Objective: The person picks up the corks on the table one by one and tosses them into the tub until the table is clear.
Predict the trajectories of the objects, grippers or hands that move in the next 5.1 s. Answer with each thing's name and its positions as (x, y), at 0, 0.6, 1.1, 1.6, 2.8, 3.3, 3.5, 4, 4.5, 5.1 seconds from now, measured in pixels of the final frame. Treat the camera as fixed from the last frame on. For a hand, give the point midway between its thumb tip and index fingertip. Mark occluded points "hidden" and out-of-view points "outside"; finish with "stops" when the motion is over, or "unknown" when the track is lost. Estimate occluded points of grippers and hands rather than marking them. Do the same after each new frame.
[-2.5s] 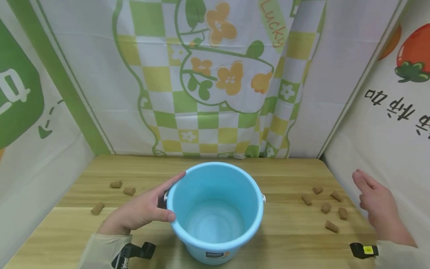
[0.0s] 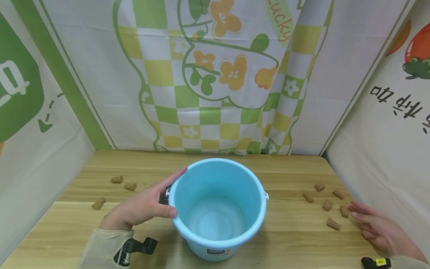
brown cork: (344, 211) (344, 211) (344, 211) (345, 211) (346, 210) (347, 210) (347, 210) (355, 207) (355, 199) (346, 184)
right hand: (340, 205) (333, 206) (330, 206) (330, 205) (337, 203) (340, 204) (341, 204) (350, 202) (351, 194) (342, 179)

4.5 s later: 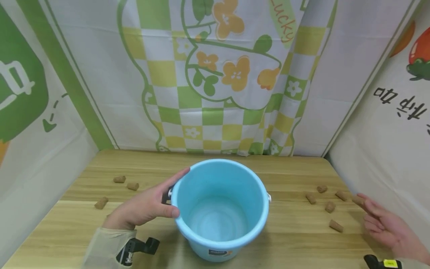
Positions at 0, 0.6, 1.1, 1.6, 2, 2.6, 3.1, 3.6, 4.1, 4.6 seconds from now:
brown cork: (358, 201) (349, 186) (337, 175) (326, 169) (310, 171) (290, 171) (271, 173) (263, 179) (254, 182) (250, 184)
right hand: (354, 196) (345, 180) (335, 171) (321, 166) (306, 167) (283, 166) (263, 169) (253, 175) (242, 179) (238, 182)

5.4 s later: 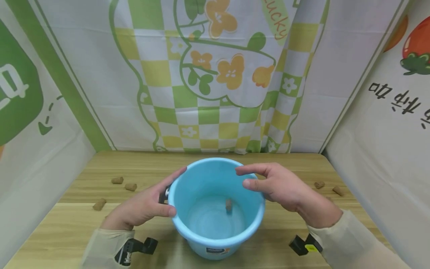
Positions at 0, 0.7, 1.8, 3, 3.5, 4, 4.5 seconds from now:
right hand: (233, 176) (241, 167) (308, 148) (342, 172) (343, 183) (338, 186) (333, 185)

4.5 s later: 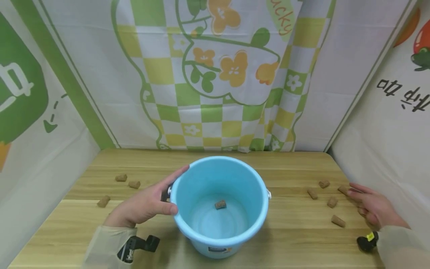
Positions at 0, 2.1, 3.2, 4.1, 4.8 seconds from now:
brown cork: (344, 190) (346, 190) (348, 180) (329, 163) (318, 160)
right hand: (339, 185) (339, 188) (343, 179) (324, 162) (313, 158)

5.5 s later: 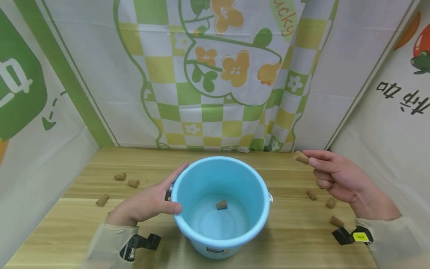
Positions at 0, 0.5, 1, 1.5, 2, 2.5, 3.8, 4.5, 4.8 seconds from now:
brown cork: (301, 157) (300, 161) (293, 168) (278, 173) (263, 178) (257, 180) (199, 221) stops
right hand: (298, 157) (296, 161) (288, 166) (274, 170) (261, 174) (254, 175) (300, 165) (328, 174) (333, 181)

